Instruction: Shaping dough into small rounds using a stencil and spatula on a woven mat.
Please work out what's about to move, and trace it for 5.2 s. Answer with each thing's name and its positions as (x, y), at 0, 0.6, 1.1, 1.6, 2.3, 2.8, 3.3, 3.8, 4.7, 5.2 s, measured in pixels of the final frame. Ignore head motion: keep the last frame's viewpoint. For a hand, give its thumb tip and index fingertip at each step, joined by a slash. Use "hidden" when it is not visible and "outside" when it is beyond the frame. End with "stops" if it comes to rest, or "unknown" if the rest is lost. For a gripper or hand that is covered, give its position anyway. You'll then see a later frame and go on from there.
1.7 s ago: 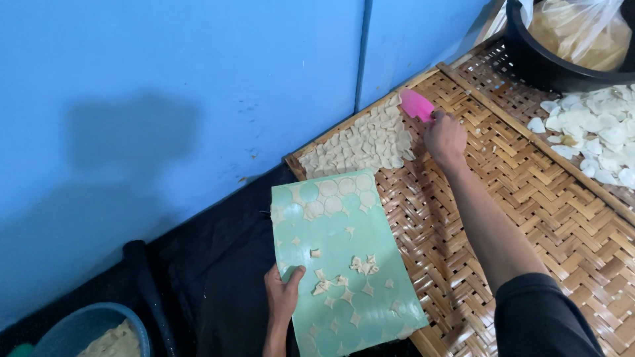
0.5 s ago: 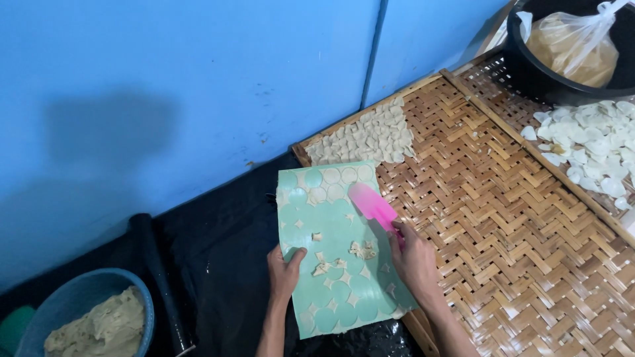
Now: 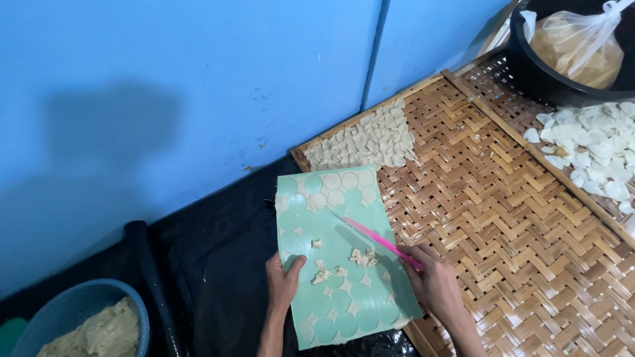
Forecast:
pink spatula: (377, 238) (356, 223) (376, 215) (364, 211) (360, 214) (379, 205) (388, 222) (381, 235) (421, 118) (432, 124)
small dough round: (335, 198) (335, 198) (335, 198) (335, 198) (332, 199) (354, 188) (361, 205) (352, 222) (405, 103) (411, 113)
right hand: (401, 261)/(399, 250) (382, 250)/(376, 237) (395, 242)/(397, 232) (382, 238)/(381, 229) (380, 242)/(379, 233) (400, 239)/(393, 236) (408, 253)/(405, 251) (409, 268)/(400, 259) (429, 138)/(434, 138) (439, 143)/(443, 140)

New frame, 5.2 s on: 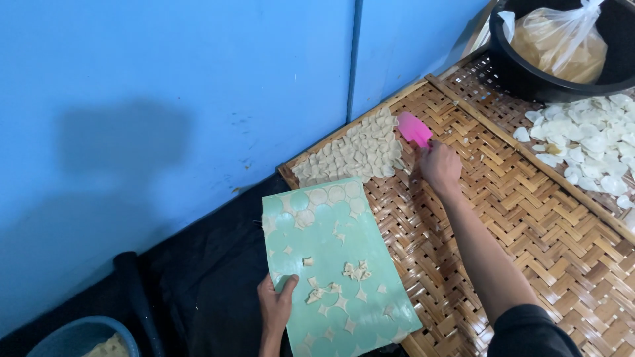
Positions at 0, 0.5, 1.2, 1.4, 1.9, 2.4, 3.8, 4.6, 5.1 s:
pink spatula: (416, 131) (413, 133) (335, 231) (324, 231) (316, 243) (318, 224) (335, 225) (330, 232) (399, 166)
small dough round: (305, 218) (305, 218) (305, 218) (305, 218) (305, 218) (305, 218) (305, 218) (303, 221) (383, 146)
right hand: (425, 149)/(428, 147) (428, 158)/(429, 144) (359, 260)/(360, 246) (349, 261)/(349, 246) (344, 266)/(341, 251) (339, 256)/(339, 239) (360, 255)/(358, 242) (357, 262)/(356, 250) (412, 198)/(409, 190)

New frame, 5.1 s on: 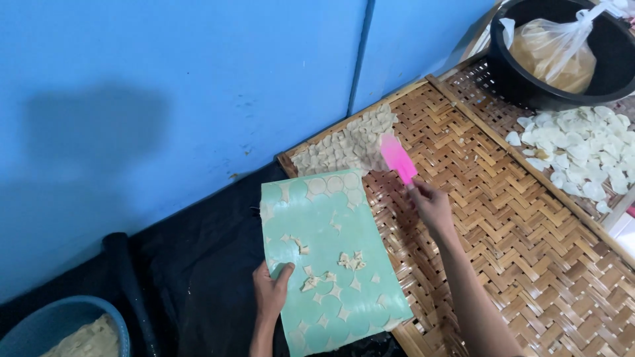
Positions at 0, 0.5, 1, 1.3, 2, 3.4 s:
pink spatula: (399, 161) (413, 138) (420, 137) (374, 182) (340, 210) (319, 207)
small dough round: (384, 140) (398, 122) (395, 125) hidden hidden hidden
right hand: (410, 192)/(407, 185) (417, 157)/(420, 155) (433, 169)/(432, 147) (392, 214)/(392, 202) (360, 240)/(359, 227) (340, 238)/(338, 222)

